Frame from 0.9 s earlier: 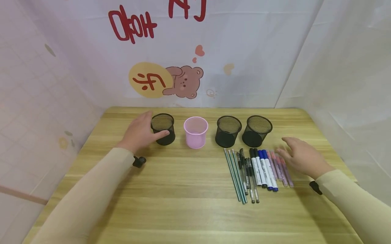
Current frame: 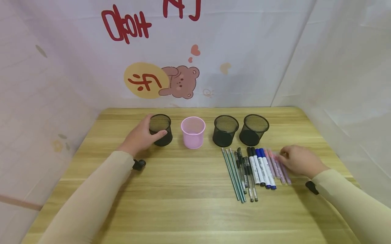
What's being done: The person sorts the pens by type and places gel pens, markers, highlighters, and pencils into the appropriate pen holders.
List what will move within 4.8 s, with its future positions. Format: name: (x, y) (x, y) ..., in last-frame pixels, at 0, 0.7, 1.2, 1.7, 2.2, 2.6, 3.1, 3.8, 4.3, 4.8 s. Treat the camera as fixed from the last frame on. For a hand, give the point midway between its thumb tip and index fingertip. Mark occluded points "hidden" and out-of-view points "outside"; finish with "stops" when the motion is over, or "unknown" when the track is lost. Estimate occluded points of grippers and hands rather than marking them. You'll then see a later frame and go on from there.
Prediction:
pink highlighter: (284, 169) (285, 170) (286, 171) (292, 171) (287, 155) (270, 146) (238, 134) (189, 117) (164, 119) (161, 125)
right hand: (280, 157) (281, 157) (283, 158) (286, 161) (280, 144) (265, 135) (234, 126) (189, 112) (161, 117) (158, 124)

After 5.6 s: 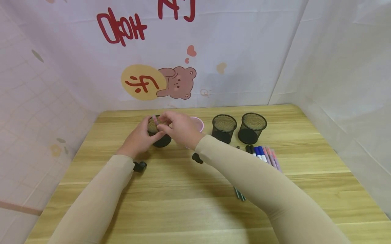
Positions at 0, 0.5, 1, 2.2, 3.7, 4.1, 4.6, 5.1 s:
pink highlighter: (276, 161) (276, 161) (276, 161) (276, 161) (288, 165) (291, 164) (292, 162) (290, 158)
right hand: (158, 124) (172, 119) (202, 116) (273, 147) (277, 155) (278, 157) (277, 154) (272, 149)

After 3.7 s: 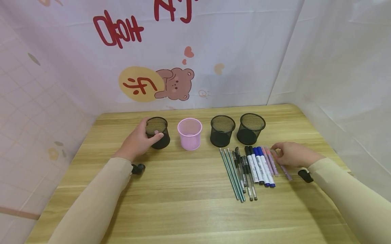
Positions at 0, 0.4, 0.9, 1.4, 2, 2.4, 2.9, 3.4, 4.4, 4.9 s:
pink highlighter: (282, 166) (285, 165) (284, 163) (280, 159) (270, 152) (257, 147) (236, 141) (207, 130) (167, 119) (161, 122)
right hand: (276, 155) (277, 158) (276, 154) (271, 149) (266, 142) (254, 140) (233, 133) (206, 122) (167, 111) (161, 118)

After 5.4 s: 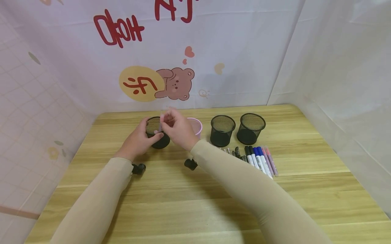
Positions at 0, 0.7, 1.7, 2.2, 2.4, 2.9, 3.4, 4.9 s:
right hand: (161, 122) (165, 120) (212, 118) (252, 133) (264, 139) (270, 154) (268, 157) (271, 153)

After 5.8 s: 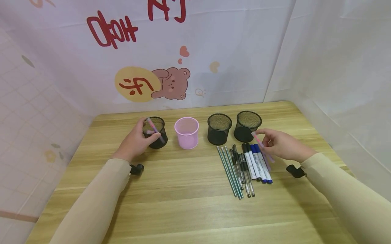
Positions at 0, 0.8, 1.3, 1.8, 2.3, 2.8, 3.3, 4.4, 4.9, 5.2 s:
pink highlighter: (263, 147) (245, 142) (234, 138) (225, 135) (208, 130) (188, 126) (170, 123) (159, 124) (156, 129) (155, 130)
right hand: (259, 142) (241, 140) (231, 138) (221, 136) (205, 130) (186, 126) (168, 123) (156, 123) stops

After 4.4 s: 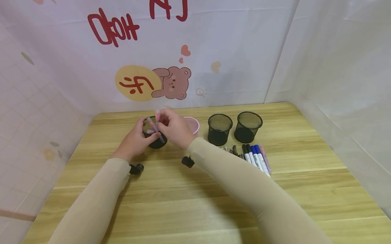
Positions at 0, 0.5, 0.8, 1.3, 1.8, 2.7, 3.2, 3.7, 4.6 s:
right hand: (157, 122) (154, 124) (155, 123) (168, 120) (197, 117) (250, 132) (262, 148) (261, 155) (264, 151)

